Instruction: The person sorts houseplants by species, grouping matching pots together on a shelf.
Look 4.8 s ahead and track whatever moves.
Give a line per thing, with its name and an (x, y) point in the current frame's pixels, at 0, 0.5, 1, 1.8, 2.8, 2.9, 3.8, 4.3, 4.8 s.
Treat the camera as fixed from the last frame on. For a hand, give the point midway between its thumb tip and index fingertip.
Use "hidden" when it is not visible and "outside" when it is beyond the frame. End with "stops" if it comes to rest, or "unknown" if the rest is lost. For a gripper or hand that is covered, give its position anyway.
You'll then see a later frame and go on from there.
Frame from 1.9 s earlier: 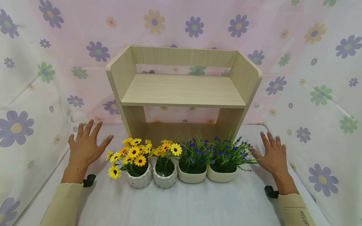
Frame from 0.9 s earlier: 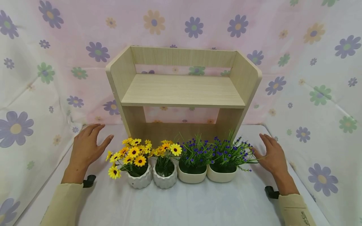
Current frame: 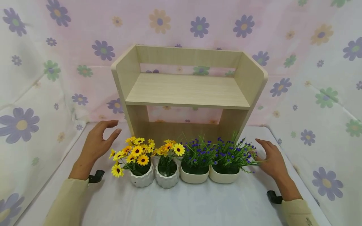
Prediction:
purple flowers in cream oval pot: (226, 166) (226, 166) (226, 166) (226, 166) (228, 165) (228, 164) (232, 154) (237, 147) (243, 134)
left hand: (116, 126) (122, 122) (126, 122) (127, 123) stops
right hand: (252, 147) (246, 149) (241, 158) (233, 167) (229, 167) (230, 166) (234, 157) (239, 149) (245, 137)

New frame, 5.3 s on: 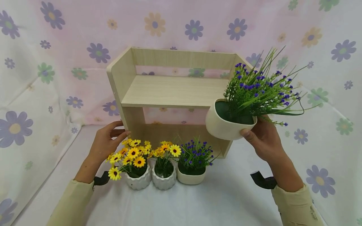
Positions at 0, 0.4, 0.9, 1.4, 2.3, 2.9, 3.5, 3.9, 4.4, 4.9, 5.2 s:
purple flowers in cream oval pot: (236, 112) (231, 92) (224, 81) (222, 77) (219, 70) stops
right hand: (238, 116) (233, 95) (227, 84) (225, 79) (223, 73) (223, 78) (232, 101) (236, 127) (222, 140) (208, 152) (204, 158)

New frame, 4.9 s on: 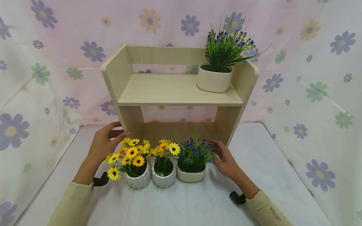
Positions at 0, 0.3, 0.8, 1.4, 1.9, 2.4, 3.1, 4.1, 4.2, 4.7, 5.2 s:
purple flowers in cream oval pot: (192, 164) (192, 164) (192, 164) (192, 165) (192, 163) (197, 154) (199, 136) (187, 101) (185, 98) (177, 83) (170, 76)
right hand: (208, 150) (204, 156) (194, 161) (188, 165) (190, 162) (194, 153) (199, 139) (188, 106) (187, 103) (179, 89) (172, 84)

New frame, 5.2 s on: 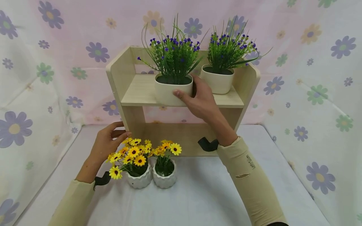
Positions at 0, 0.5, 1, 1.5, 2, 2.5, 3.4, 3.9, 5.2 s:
purple flowers in cream oval pot: (174, 77) (166, 73) (160, 70) (156, 68) stops
right hand: (175, 84) (168, 80) (163, 76) (159, 75) (158, 75) (162, 71) (173, 80) (180, 94) (180, 139)

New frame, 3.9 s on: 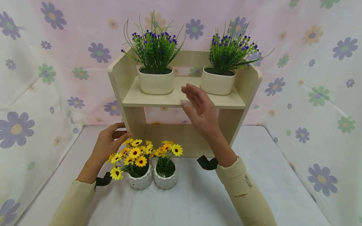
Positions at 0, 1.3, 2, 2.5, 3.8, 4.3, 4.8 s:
small yellow daisy plant in white ribbed pot: (166, 168) (166, 168) (166, 168) (166, 167) (167, 165) (171, 157) (182, 145)
right hand: (181, 95) (181, 139) (168, 166) (160, 170) (164, 166) (168, 159) (179, 146)

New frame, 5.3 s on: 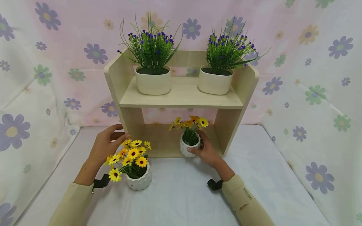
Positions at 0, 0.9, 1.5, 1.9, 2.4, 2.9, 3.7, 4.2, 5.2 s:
small yellow daisy plant in white ribbed pot: (191, 138) (199, 133) stops
right hand: (187, 139) (197, 134) (199, 133) (199, 132) (199, 132) (195, 134) (180, 144) (168, 149) (143, 165)

